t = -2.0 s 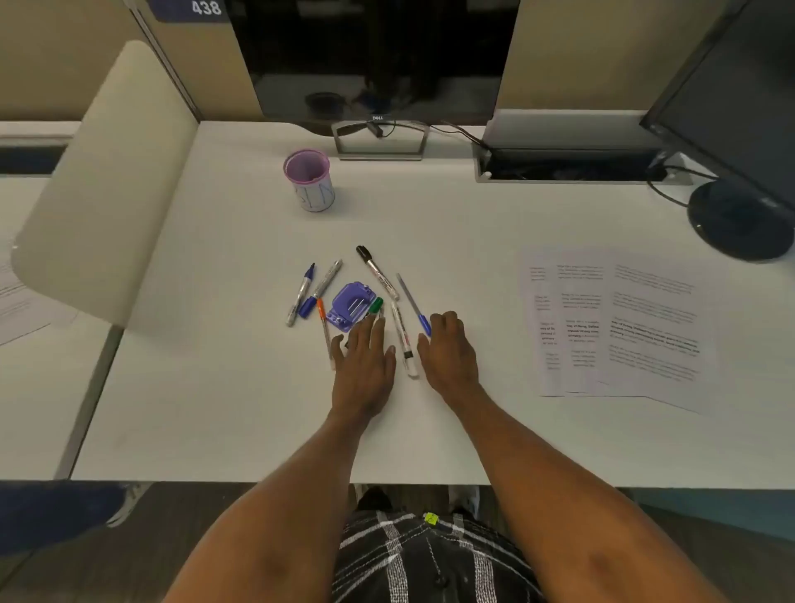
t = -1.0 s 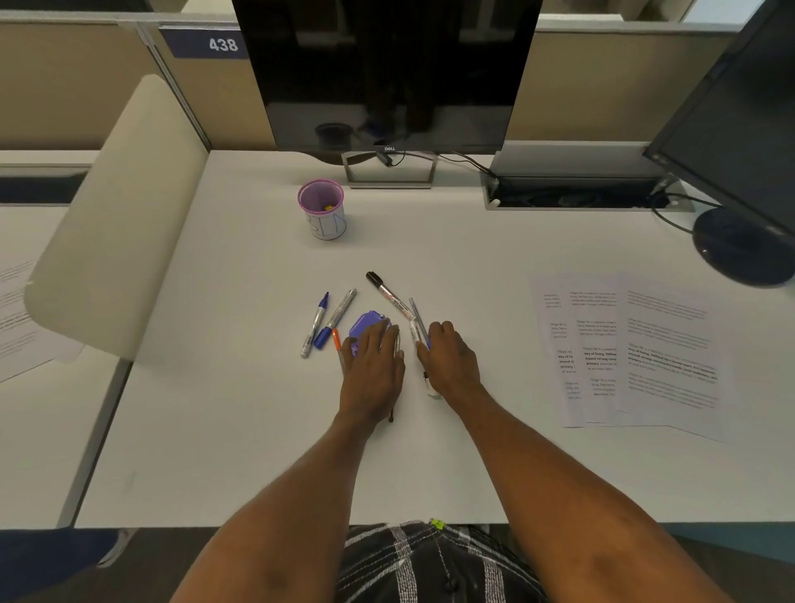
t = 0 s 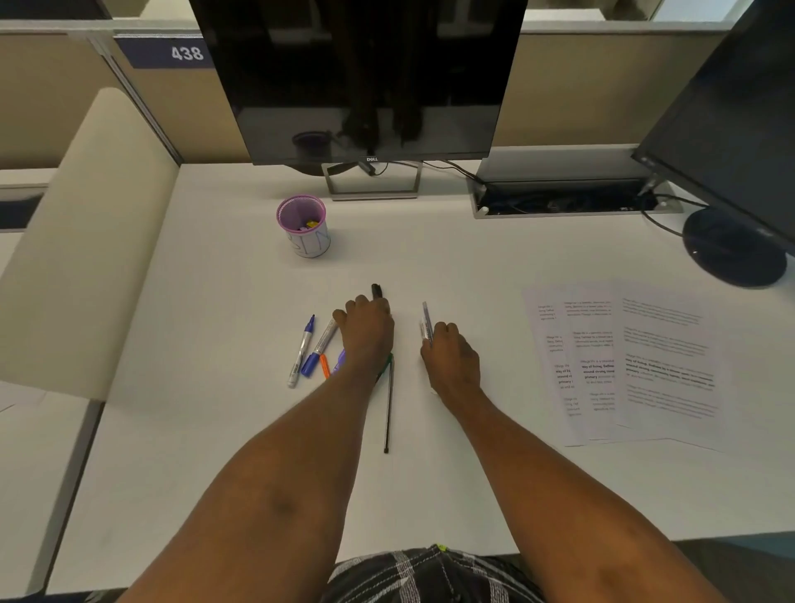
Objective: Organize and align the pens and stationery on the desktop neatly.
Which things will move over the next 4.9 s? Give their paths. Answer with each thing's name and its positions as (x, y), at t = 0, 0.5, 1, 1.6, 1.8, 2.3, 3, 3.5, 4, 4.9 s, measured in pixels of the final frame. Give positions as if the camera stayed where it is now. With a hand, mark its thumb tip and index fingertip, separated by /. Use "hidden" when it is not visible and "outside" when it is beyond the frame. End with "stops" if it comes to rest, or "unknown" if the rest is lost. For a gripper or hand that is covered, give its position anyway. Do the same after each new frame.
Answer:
black-capped marker: (379, 305) (405, 323) (404, 324) (400, 318) (392, 311) (345, 295) (287, 309) (286, 313) (290, 325) (300, 349)
green-capped marker: (366, 389) (366, 389) (366, 389) (366, 389) (366, 389) (366, 389) (366, 389) (366, 389) (366, 389) (366, 406)
orange pen: (325, 368) (325, 368) (325, 368) (325, 368) (325, 368) (325, 368) (325, 368) (325, 368) (325, 368) (318, 403)
white pen with pointed blue cap: (302, 351) (302, 351) hidden hidden hidden (288, 307) hidden hidden hidden hidden
grey marker with blue cap: (320, 348) (320, 348) (336, 319) (326, 320) (323, 316) (293, 305) hidden hidden hidden hidden
slim blue ballpoint pen: (429, 324) (417, 321) (413, 319) hidden hidden hidden hidden hidden (298, 338) (310, 370)
left hand: (379, 312)/(381, 313) (402, 331)/(401, 316) (336, 312)/(323, 302) (321, 330)/(317, 317) (322, 327)/(317, 313) (298, 313)/(289, 302) (276, 303)/(276, 290) (304, 321)/(291, 292) (300, 344)/(288, 314) (330, 375)/(305, 337)
right hand: (431, 340)/(439, 337) (418, 334)/(427, 333) (406, 337)/(421, 326) (406, 332)/(412, 314) (396, 326)/(402, 307) (354, 307)/(353, 288) (289, 314)/(295, 319) (354, 333)/(366, 310) (427, 389)/(452, 357) (366, 399)/(401, 361)

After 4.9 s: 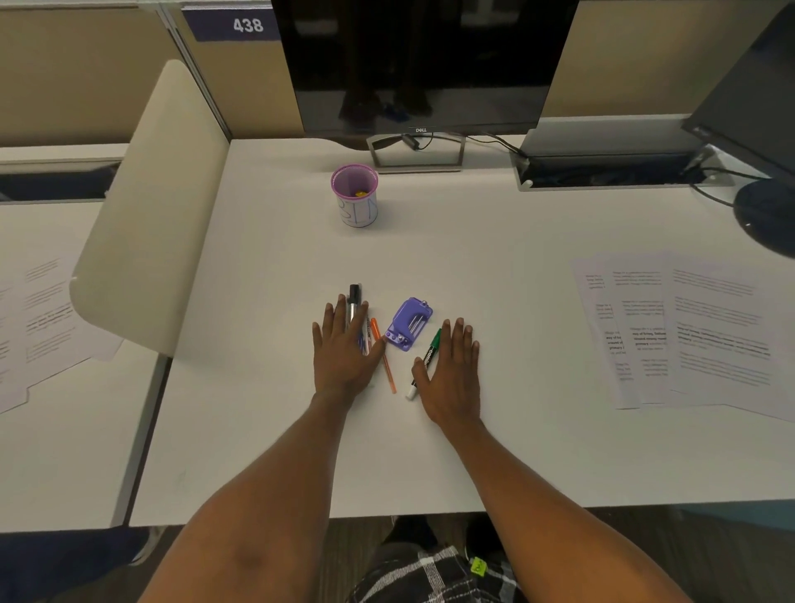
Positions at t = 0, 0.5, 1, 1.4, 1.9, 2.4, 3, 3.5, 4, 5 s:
black-capped marker: (354, 311) (353, 321) (335, 332) (311, 317) (307, 292) (309, 291) (308, 292) (312, 293) (310, 294) hidden
green-capped marker: (425, 362) (416, 395) (364, 393) (354, 366) (341, 333) (330, 303) (330, 303) (330, 300) (321, 290) (312, 289)
orange pen: (383, 354) (374, 366) (352, 372) (326, 359) (321, 343) (323, 342) (322, 342) (323, 341) (327, 350) (309, 338)
thin dark pencil: (453, 364) (453, 364) (453, 364) (453, 364) (453, 364) (352, 342) (338, 313) hidden hidden hidden
slim blue ballpoint pen: (365, 331) (360, 343) (340, 356) (314, 345) hidden hidden hidden hidden (306, 338) hidden
left hand: (385, 335)/(360, 299) (379, 344)/(358, 310) (355, 358)/(336, 325) (326, 339)/(311, 309) (313, 309)/(308, 283) (332, 308)/(312, 279) (331, 311)/(314, 279) (312, 293)/(306, 267) (303, 291)/(304, 271) (310, 294)/(297, 266)
right hand: (419, 360)/(453, 324) (408, 393)/(435, 353) (354, 395)/(368, 356) (331, 355)/(345, 324) (319, 298)/(330, 277) (340, 356)/(353, 334) (333, 328)/(340, 315) (310, 323)/(337, 281) (310, 321)/(320, 288) (317, 310)/(329, 278)

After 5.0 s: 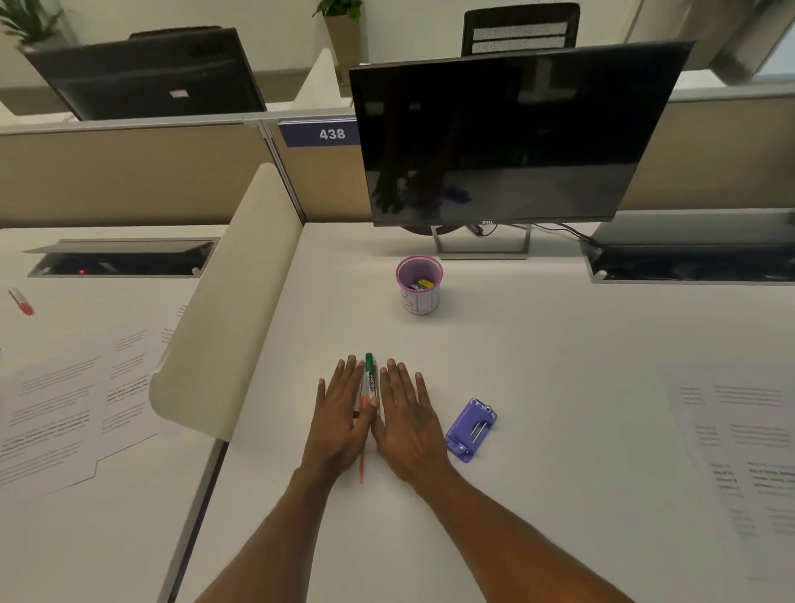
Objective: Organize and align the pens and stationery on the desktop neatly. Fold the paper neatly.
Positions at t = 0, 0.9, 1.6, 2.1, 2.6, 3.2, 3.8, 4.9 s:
stack of printed paper sheets: (739, 460) (739, 460) (739, 460) (749, 470) (746, 473) (750, 477) (753, 475) (723, 470)
left hand: (369, 394)/(358, 360) (584, 428)/(568, 390) (702, 418)/(674, 382) (701, 395)/(666, 353) (699, 396)/(668, 362) (716, 395)/(689, 374) (704, 386)/(658, 370) (700, 402)/(694, 397)
right hand: (375, 409)/(388, 372) (614, 443)/(628, 413) (743, 508)/(763, 468) (762, 517)/(762, 476) (745, 523)/(756, 483) (748, 517)/(764, 475) (757, 513)/(769, 475) (723, 510)/(726, 469)

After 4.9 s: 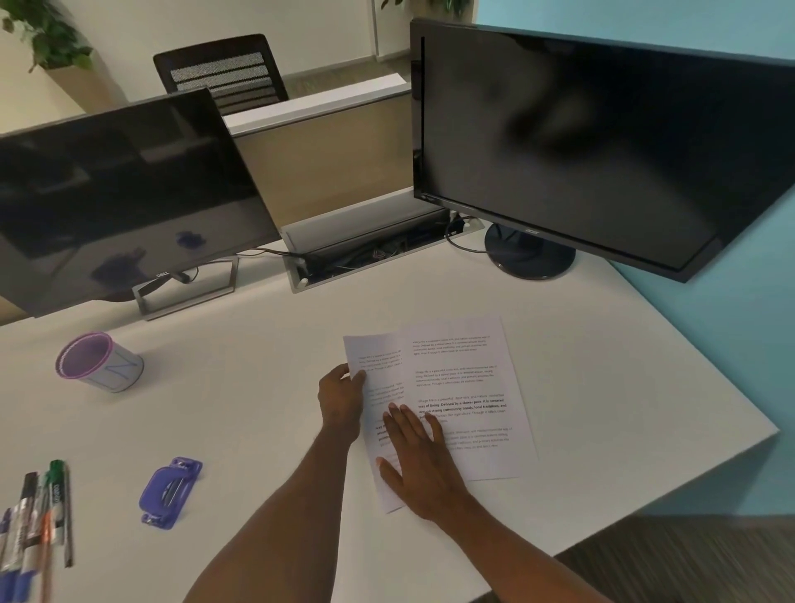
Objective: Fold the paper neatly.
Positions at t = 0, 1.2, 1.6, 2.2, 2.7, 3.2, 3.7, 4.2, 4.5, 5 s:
stack of printed paper sheets: (437, 407) (418, 408) (415, 407) (416, 371) (418, 337) (419, 344) (420, 347) (396, 306) (405, 321) (423, 340)
left hand: (362, 372)/(362, 368) (350, 367)/(363, 367) (363, 375)/(362, 367) (365, 333)/(371, 320) (386, 324)/(387, 310) (393, 347)/(389, 326) (396, 350)/(390, 332) (394, 336)/(379, 320) (361, 333)/(351, 315) (365, 337)/(368, 330)
right hand: (378, 460)/(389, 419) (409, 434)/(418, 393) (407, 426)/(415, 386) (446, 356)/(444, 350) (446, 336)/(447, 324) (443, 354)/(449, 336) (441, 360)/(446, 343) (434, 360)/(447, 332) (452, 354)/(456, 331) (475, 349)/(477, 332)

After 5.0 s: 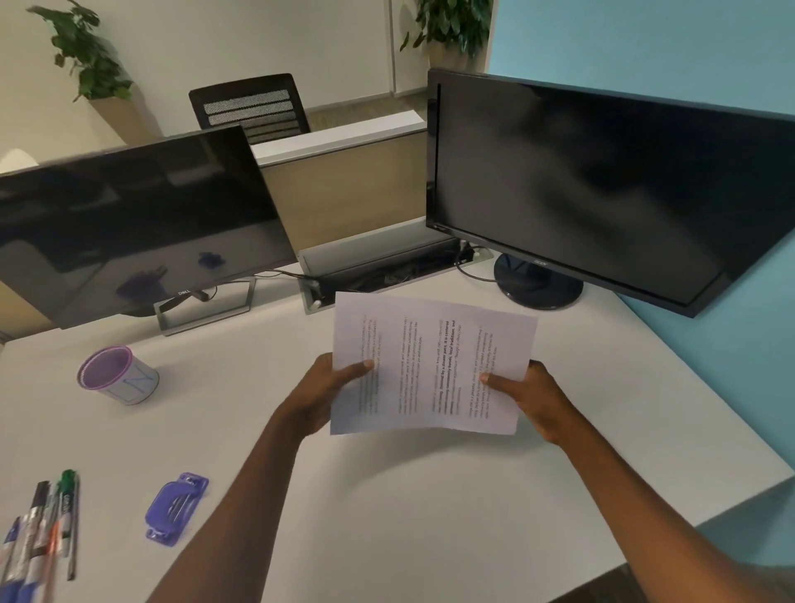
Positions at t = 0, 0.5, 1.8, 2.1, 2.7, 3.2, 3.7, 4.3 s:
stack of printed paper sheets: (431, 366) (434, 356) (415, 364) (429, 357) (421, 352) (420, 371) (418, 371) (394, 372)
left hand: (375, 361)/(378, 354) (388, 384)/(388, 401) (375, 341)/(380, 345) (354, 324)/(351, 320) (396, 362)/(397, 355) (393, 382)/(394, 385) (396, 386)/(399, 380) (346, 390)/(356, 385)
right hand: (482, 376)/(485, 360) (474, 392)/(480, 383) (442, 339)/(455, 287) (451, 326)/(443, 328) (450, 361)/(448, 358) (446, 382)/(449, 384) (444, 386)/(448, 383) (424, 386)/(425, 378)

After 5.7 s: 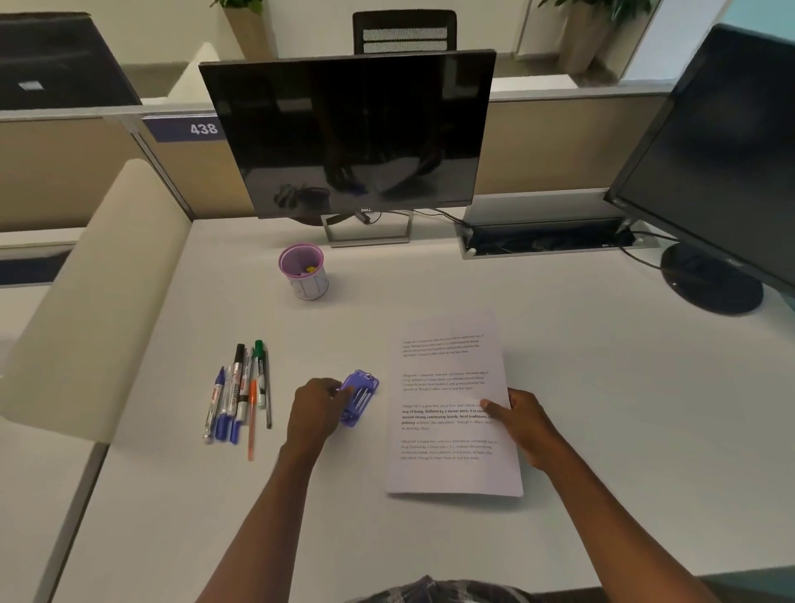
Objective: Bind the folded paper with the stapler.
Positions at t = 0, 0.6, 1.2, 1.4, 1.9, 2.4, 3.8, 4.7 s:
purple hole punch: (358, 397) (401, 399) (423, 403) stops
stack of printed paper sheets: (450, 404) (484, 407) (498, 405) (495, 404) (491, 403) (493, 395) (494, 386) (485, 397)
left hand: (349, 388)/(346, 400) (396, 396)/(385, 413) (421, 397)/(410, 413) stops
right hand: (482, 402)/(479, 393) (515, 405)/(513, 396) (528, 399)/(524, 392) (522, 398)/(519, 389) (518, 395)/(514, 387) (521, 390)/(517, 382) (523, 382)/(521, 375) (512, 392)/(507, 385)

